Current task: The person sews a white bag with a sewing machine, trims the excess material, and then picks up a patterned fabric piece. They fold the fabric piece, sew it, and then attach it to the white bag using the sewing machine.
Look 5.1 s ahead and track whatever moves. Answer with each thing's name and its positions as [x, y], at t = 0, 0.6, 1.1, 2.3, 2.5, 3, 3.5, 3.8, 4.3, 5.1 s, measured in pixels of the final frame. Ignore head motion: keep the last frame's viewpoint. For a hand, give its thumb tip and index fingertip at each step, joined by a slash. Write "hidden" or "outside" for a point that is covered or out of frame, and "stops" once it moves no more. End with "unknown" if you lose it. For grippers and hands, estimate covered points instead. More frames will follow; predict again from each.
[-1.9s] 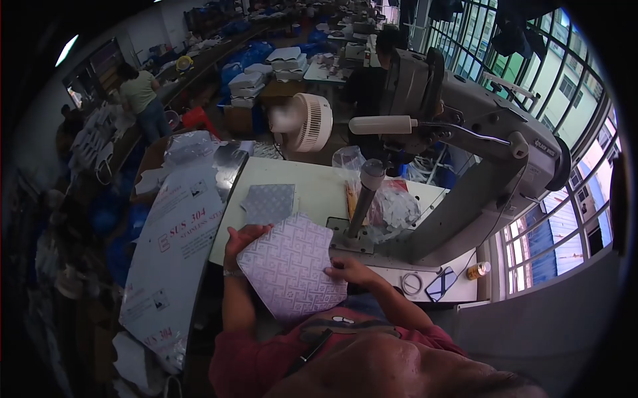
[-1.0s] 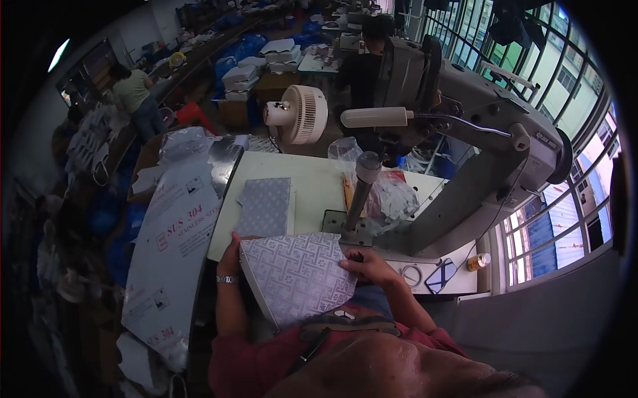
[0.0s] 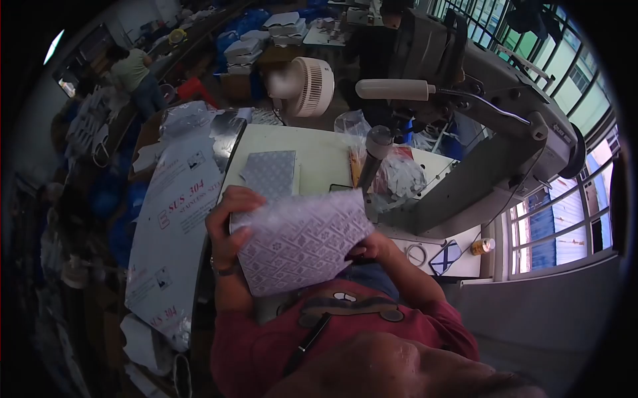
white patterned bag with studded base: [299, 242] [297, 227] [326, 170] [376, 164] [373, 165] [362, 159] [368, 156] [372, 154] [373, 158] [330, 150]
small dark thread snips: hidden [344, 204] hidden hidden hidden [380, 202] [384, 201] [383, 193] [386, 193] [397, 186]
left hand: [251, 233]/[256, 206] [214, 186]/[239, 175] [276, 132]/[264, 100] [382, 216]/[394, 183] [380, 212]/[392, 181] [375, 201]/[390, 191] [377, 176]/[387, 168] [379, 163]/[386, 156] [383, 148]/[388, 137] [392, 168]/[398, 153]
right hand: [342, 218]/[328, 228] [327, 217]/[318, 215] [385, 151]/[380, 154] [398, 157]/[397, 140] [396, 154]/[394, 139] [378, 194]/[375, 192] [374, 194]/[371, 195] [375, 185]/[370, 181] [378, 184]/[375, 185] [391, 176]/[383, 176]

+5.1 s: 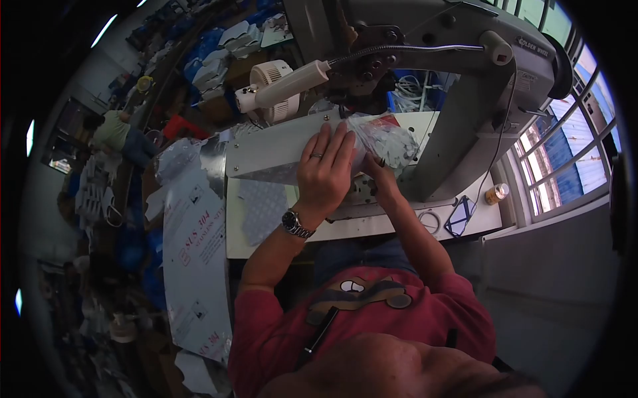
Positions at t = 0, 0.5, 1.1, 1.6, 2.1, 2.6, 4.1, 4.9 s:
white patterned bag with studded base: [292, 151] [297, 150] [313, 163] [310, 184] [338, 190] [333, 168] [340, 153] [340, 148]
small dark thread snips: [379, 161] [380, 165] [381, 172] [380, 189] [378, 206] [377, 199] [371, 170] [376, 171]
left hand: [350, 151]/[349, 135] [331, 149]/[341, 141] [328, 120]/[331, 101] [338, 128]/[328, 104] [345, 134]/[325, 105] [352, 241]/[362, 206] [335, 152]/[340, 142] [337, 134]/[334, 122]
right hand: [368, 153]/[362, 156] [368, 159]/[364, 163] [369, 163]/[362, 169] [365, 185]/[350, 192] [367, 201]/[364, 209] [369, 192]/[366, 201] [358, 167]/[356, 167] [363, 165]/[360, 168]

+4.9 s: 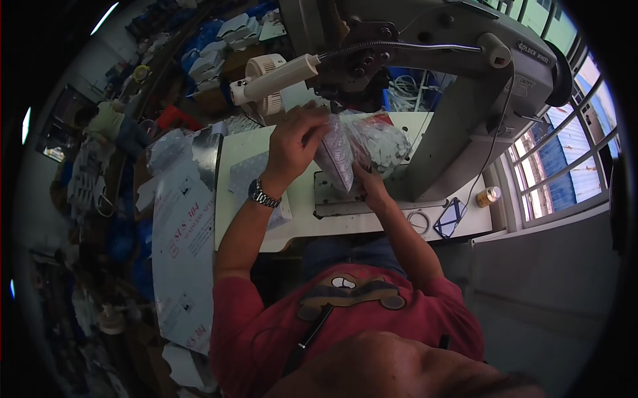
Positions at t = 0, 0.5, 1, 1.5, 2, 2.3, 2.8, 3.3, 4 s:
white patterned bag with studded base: [331, 144] [284, 141] [286, 145] [297, 159] [321, 188] [327, 186] [325, 172] [325, 158] [323, 148]
small dark thread snips: [367, 169] [370, 158] [371, 164] [374, 169] [360, 192] [370, 195] [372, 196] [372, 182] [405, 154]
left hand: [328, 130]/[325, 118] [341, 145]/[337, 127] [319, 135]/[328, 127] [321, 116]/[320, 90] [343, 132]/[321, 102] [338, 163]/[318, 117] [346, 258]/[358, 208] [341, 230]/[351, 179] [335, 199]/[345, 150]
right hand: [354, 162]/[350, 165] [362, 147]/[355, 154] [359, 154]/[356, 160] [363, 159]/[356, 165] [356, 183]/[347, 196] [362, 185]/[358, 201] [362, 192]/[357, 197] [361, 175]/[355, 181] [416, 148]/[410, 142]

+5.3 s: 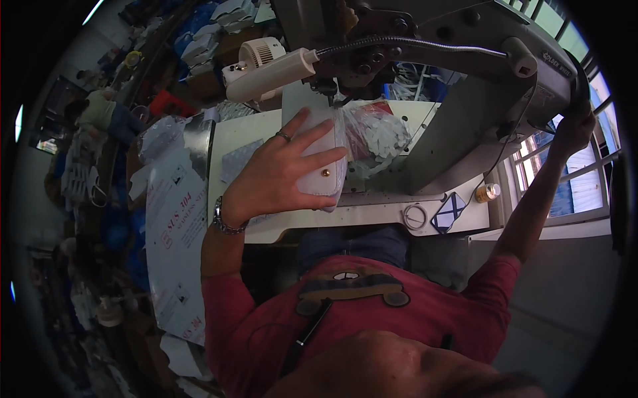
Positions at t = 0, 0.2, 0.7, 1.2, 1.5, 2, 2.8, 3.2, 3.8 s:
white patterned bag with studded base: [317, 141] [315, 142] [316, 142] [316, 142] [317, 142] [313, 140] [318, 143] [322, 145] [250, 240]
left hand: [326, 201]/[342, 153] [325, 201]/[341, 154] [322, 201]/[341, 155] [321, 199]/[340, 156] [324, 199]/[341, 155] [331, 191]/[345, 141] [306, 69]/[306, 49] [309, 73]/[294, 62] [205, 254]/[196, 217]
right hand: [583, 100]/[583, 102] [584, 102]/[583, 101] [583, 101]/[583, 102] [583, 99]/[583, 102] [574, 116]/[570, 109] [582, 107]/[576, 98] [548, 130]/[542, 124] [578, 75]/[577, 79] [586, 121]/[582, 117]

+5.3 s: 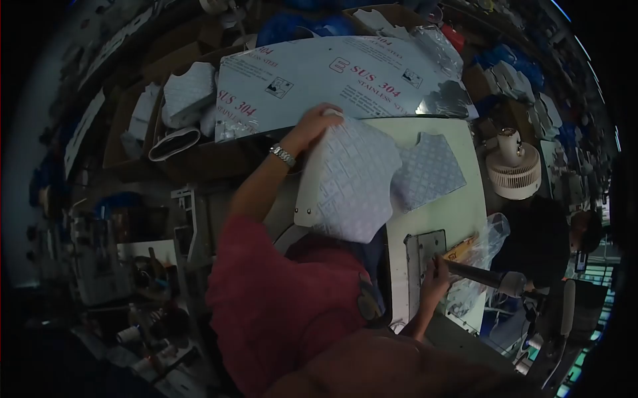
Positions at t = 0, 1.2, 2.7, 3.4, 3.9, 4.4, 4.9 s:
white patterned bag with studded base: [429, 171] [420, 176] [458, 238] [472, 259] [471, 256] [488, 270] [491, 267]
left hand: [340, 119]/[341, 113] [392, 170]/[382, 156] [462, 177]/[474, 164] [540, 265]/[546, 255] [530, 275]/[542, 266] [463, 321]/[485, 324] [481, 312]/[496, 319]
right hand: [432, 261]/[437, 254] [394, 297]/[393, 294] [480, 283]/[477, 280] [482, 294]/[476, 294] [472, 303]/[470, 295] [508, 304]/[514, 292] [510, 301]/[513, 288]

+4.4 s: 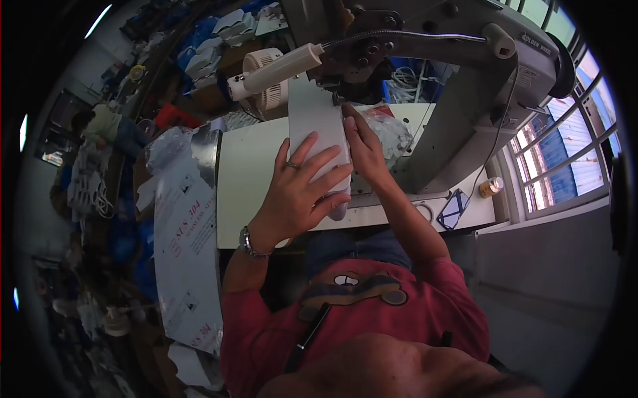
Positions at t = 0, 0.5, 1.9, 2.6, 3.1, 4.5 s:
white patterned bag with studded base: [319, 144] [320, 139] [328, 137] [313, 125] [289, 134] [305, 157]
small dark thread snips: hidden hidden [360, 164] [373, 173] [369, 151] [371, 186]
left hand: [343, 201]/[348, 169] [337, 173]/[346, 150] [327, 123]/[330, 112] [336, 130]/[333, 114] [330, 148]/[336, 137] [326, 114]/[323, 90]
right hand: [348, 119]/[344, 104] [348, 113]/[342, 104] [349, 157]/[348, 160] [364, 164]/[357, 169] [359, 144]/[354, 145] [360, 177]/[354, 182]

